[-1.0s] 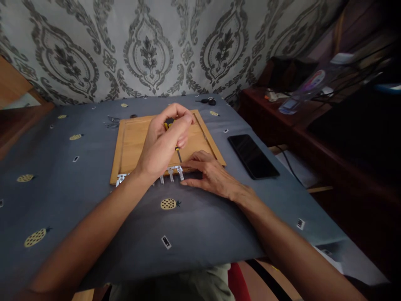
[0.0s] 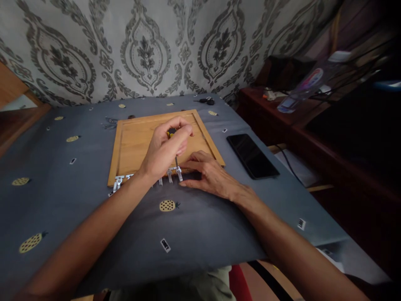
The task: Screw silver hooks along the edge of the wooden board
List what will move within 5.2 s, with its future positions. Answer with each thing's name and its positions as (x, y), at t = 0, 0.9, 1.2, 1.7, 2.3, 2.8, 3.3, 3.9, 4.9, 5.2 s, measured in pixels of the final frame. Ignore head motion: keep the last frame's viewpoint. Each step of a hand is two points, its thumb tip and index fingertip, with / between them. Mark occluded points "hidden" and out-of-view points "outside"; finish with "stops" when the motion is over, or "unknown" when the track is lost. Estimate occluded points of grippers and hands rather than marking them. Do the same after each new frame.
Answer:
yellow and black screwdriver: (174, 147) (180, 144) (179, 144) (177, 144) (182, 145) (171, 144) (148, 159) (180, 153) (210, 144) (207, 145)
left hand: (196, 126)/(190, 137) (205, 118)/(192, 132) (196, 116)/(188, 132) (196, 116)/(185, 131) (214, 119)/(198, 140) (203, 97)/(186, 127) (175, 112)/(163, 144) (211, 106)/(205, 139) (183, 181)/(179, 155) (182, 181)/(179, 157)
right hand: (179, 185)/(177, 169) (179, 184)/(176, 170) (179, 184)/(178, 171) (179, 185)/(177, 170) (178, 184)/(176, 170) (178, 184)/(177, 170) (179, 186)/(176, 168) (171, 160)/(173, 158) (200, 143)/(204, 146) (198, 144)/(202, 143)

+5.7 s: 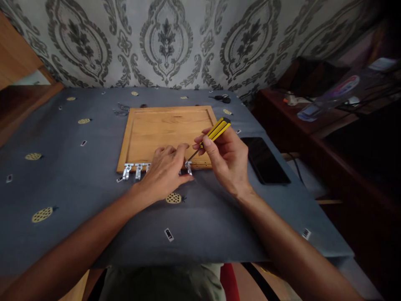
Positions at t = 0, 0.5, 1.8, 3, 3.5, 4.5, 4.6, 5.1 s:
yellow and black screwdriver: (207, 140) (203, 144) (194, 144) (187, 140) (186, 143) (187, 146) (187, 146) (210, 144)
left hand: (190, 176)/(190, 150) (190, 176)/(190, 152) (190, 176)/(187, 155) (190, 175)/(188, 153) (191, 175)/(187, 155) (188, 174)/(186, 158) (189, 174)/(185, 158) (189, 175)/(187, 150)
right hand: (201, 137)/(202, 133) (198, 143)/(199, 138) (187, 114)/(199, 145) (194, 83)/(183, 130) (177, 84)/(198, 132) (197, 82)/(199, 133) (197, 84)/(199, 134) (250, 62)/(235, 130)

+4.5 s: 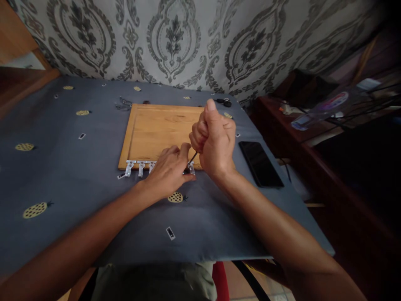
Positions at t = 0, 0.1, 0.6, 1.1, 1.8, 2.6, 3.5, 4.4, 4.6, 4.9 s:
yellow and black screwdriver: (200, 146) (201, 146) (225, 146) (212, 149) (204, 148) (217, 149) (227, 149) (231, 155) (234, 156) (233, 160)
left hand: (191, 173)/(190, 157) (191, 174)/(190, 158) (192, 175)/(192, 149) (192, 174)/(191, 153) (192, 172)/(192, 155) (192, 174)/(192, 151) (192, 175)/(192, 152) (169, 150)/(179, 142) (169, 149)/(178, 145) (189, 167)/(193, 151)
right hand: (223, 82)/(212, 134) (224, 83)/(212, 134) (281, 66)/(250, 133) (239, 96)/(229, 140) (225, 94)/(213, 135) (255, 93)/(235, 142) (271, 95)/(246, 143) (289, 99)/(251, 150) (282, 102)/(251, 152) (276, 105)/(248, 153)

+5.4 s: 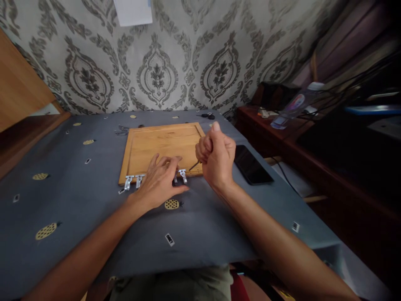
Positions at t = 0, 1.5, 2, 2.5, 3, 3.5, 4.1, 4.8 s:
yellow and black screwdriver: (204, 158) (191, 154) (184, 154) (177, 151) (182, 151) (182, 154) (176, 154) (180, 154)
left hand: (186, 187)/(183, 161) (186, 181)/(183, 160) (186, 181)/(181, 165) (186, 183)/(183, 162) (186, 183)/(180, 166) (185, 182)/(181, 165) (186, 184)/(182, 165) (185, 182)/(179, 168)
right hand: (214, 118)/(216, 151) (200, 114)/(202, 147) (186, 112)/(189, 146) (170, 124)/(186, 152) (184, 109)/(189, 142) (194, 113)/(192, 149) (170, 138)/(188, 156) (181, 115)/(190, 149)

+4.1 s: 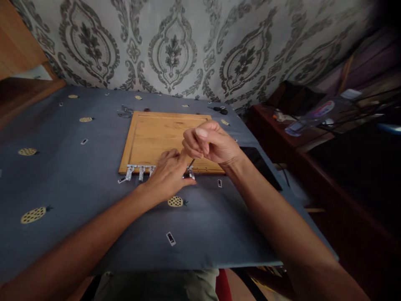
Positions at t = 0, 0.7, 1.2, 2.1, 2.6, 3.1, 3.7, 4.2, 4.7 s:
right hand: (197, 131)/(210, 155) (215, 102)/(212, 147) (221, 105)/(213, 150) (232, 102)/(219, 150) (222, 105)/(217, 151) (217, 114)/(214, 157) (197, 119)/(196, 146) (216, 100)/(213, 144) (207, 106)/(211, 143)

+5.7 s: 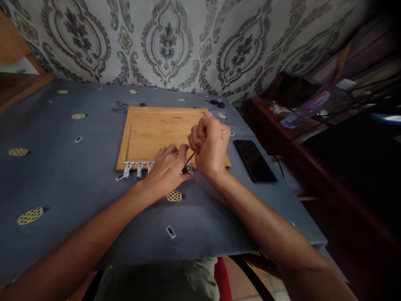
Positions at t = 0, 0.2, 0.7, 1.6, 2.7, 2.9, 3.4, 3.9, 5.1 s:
yellow and black screwdriver: (198, 147) (201, 147) (208, 147) (205, 149) (201, 147) (199, 146) (196, 147) (197, 148) (210, 147)
right hand: (207, 99)/(208, 141) (215, 93)/(213, 139) (219, 102)/(218, 143) (221, 102)/(217, 145) (207, 98)/(197, 134) (205, 93)/(197, 135) (194, 100)/(193, 139) (192, 108)/(192, 143) (224, 99)/(212, 136)

